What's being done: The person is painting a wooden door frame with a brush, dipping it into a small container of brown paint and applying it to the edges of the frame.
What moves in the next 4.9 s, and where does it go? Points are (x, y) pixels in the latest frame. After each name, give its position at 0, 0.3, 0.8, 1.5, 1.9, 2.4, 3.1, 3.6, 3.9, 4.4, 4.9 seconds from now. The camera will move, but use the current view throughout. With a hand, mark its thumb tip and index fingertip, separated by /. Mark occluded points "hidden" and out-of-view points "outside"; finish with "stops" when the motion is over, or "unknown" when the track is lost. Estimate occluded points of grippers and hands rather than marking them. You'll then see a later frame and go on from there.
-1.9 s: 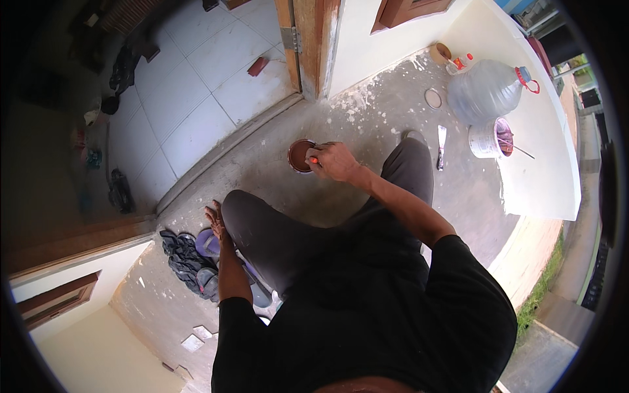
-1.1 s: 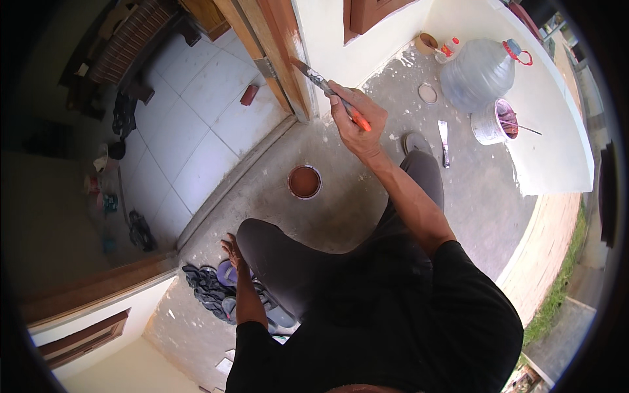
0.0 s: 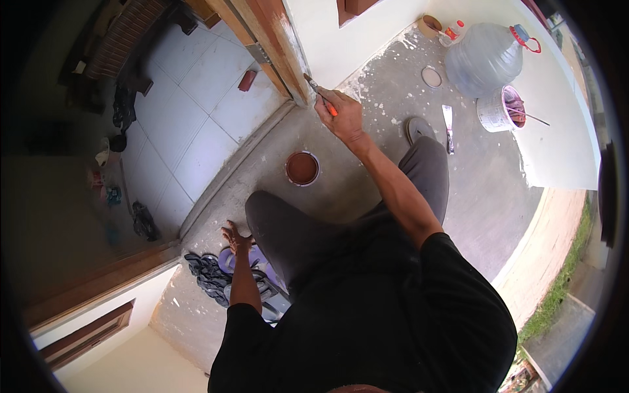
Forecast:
paintbrush with orange-tipped handle: (320, 94) (321, 88) (310, 82) (309, 77) (312, 70) (304, 63) (303, 51) (305, 57) (307, 62) (309, 71) (311, 82)
right hand: (319, 99)/(320, 89) (319, 93)/(320, 83) (307, 87)/(309, 77) (306, 83)/(308, 73) (310, 77)/(310, 64) (303, 69)/(304, 55) (304, 57)/(303, 39) (303, 67)/(306, 50) (306, 69)/(308, 55) (308, 78)/(309, 64) (311, 86)/(310, 74)

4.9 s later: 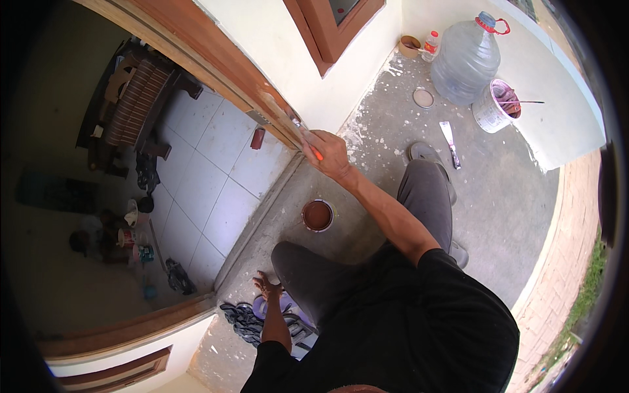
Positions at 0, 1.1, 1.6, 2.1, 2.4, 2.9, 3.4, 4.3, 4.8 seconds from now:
paintbrush with orange-tipped handle: (306, 138) (314, 146) (317, 148) (320, 153) (313, 142) (302, 126) (290, 110) (292, 111) (302, 124)
right hand: (306, 141)/(302, 130) (313, 151)/(312, 142) (315, 154)/(315, 146) (321, 159)/(321, 153) (313, 146)/(313, 141) (302, 131)/(299, 119) (289, 114)/(286, 102) (294, 116)/(289, 104) (302, 127)/(298, 115)

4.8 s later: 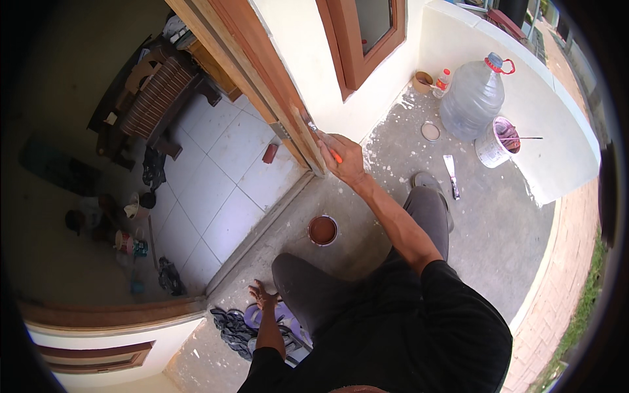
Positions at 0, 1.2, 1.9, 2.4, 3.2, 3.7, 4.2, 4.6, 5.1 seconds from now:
paintbrush with orange-tipped handle: (323, 140) (337, 174) (328, 224) (330, 218) (324, 230) (328, 216) (326, 226) (331, 216) (339, 210)
right hand: (323, 144)/(321, 132) (338, 178)/(338, 172) (327, 228)/(330, 225) (329, 223)/(334, 221) (324, 239)/(328, 236) (328, 221)/(331, 217) (325, 236)/(330, 232) (331, 221)/(334, 218) (338, 213)/(338, 209)

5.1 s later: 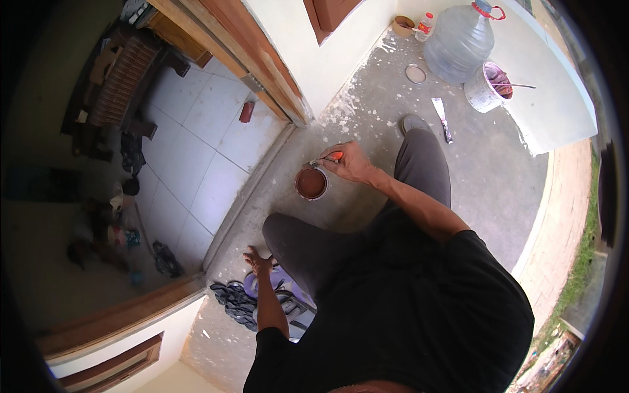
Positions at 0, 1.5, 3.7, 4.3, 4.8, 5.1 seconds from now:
paintbrush with orange-tipped handle: (325, 159) (320, 128) (316, 115) (316, 107) (320, 128) (321, 131)
left hand: (274, 256)/(248, 246) (277, 184)/(252, 214) (278, 184)/(253, 214) unknown
right hand: (325, 163)/(324, 159) (321, 132)/(323, 125) (316, 117)/(316, 107) (316, 110)/(315, 100) (323, 130)/(320, 120) (322, 134)/(321, 126)

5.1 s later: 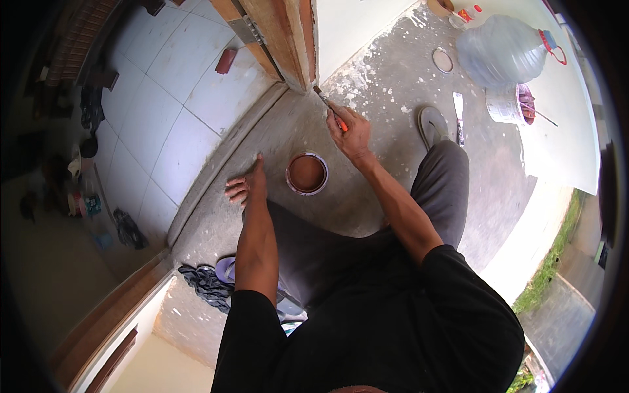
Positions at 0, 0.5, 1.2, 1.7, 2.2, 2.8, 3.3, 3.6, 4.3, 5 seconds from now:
paintbrush with orange-tipped handle: (330, 108) (327, 98) (338, 77) (354, 101) (334, 102) (330, 92) (343, 70) (372, 77) (321, 171) (330, 177)
right hand: (331, 113)/(332, 102) (328, 102)/(328, 91) (337, 81)/(339, 65) (357, 106)/(357, 91) (335, 105)/(334, 97) (330, 94)/(330, 83) (342, 71)/(342, 54) (374, 90)/(378, 70) (320, 177)/(316, 168) (331, 184)/(324, 174)

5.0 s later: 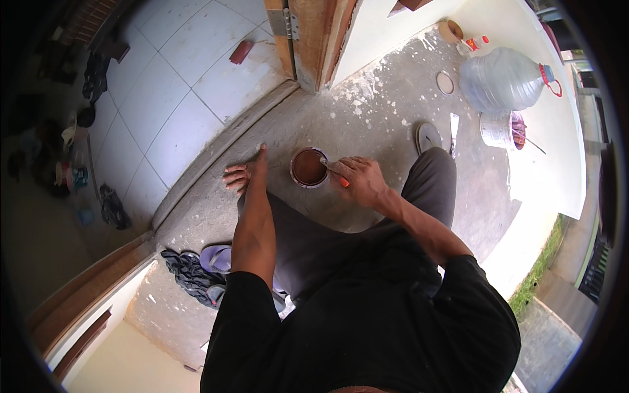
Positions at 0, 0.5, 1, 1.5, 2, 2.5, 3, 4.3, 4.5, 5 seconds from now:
paintbrush with orange-tipped handle: (334, 172) (335, 174) (330, 186) (340, 161) (327, 193) (336, 169) (340, 169) (338, 106) (335, 105) (337, 111)
right hand: (334, 179)/(329, 168) (336, 181)/(334, 174) (337, 191)/(329, 184) (338, 167)/(339, 160) (332, 198)/(327, 191) (334, 176)/(334, 169) (339, 174)/(339, 167) (336, 111)/(339, 105) (335, 108)/(339, 101) (336, 115)/(340, 106)

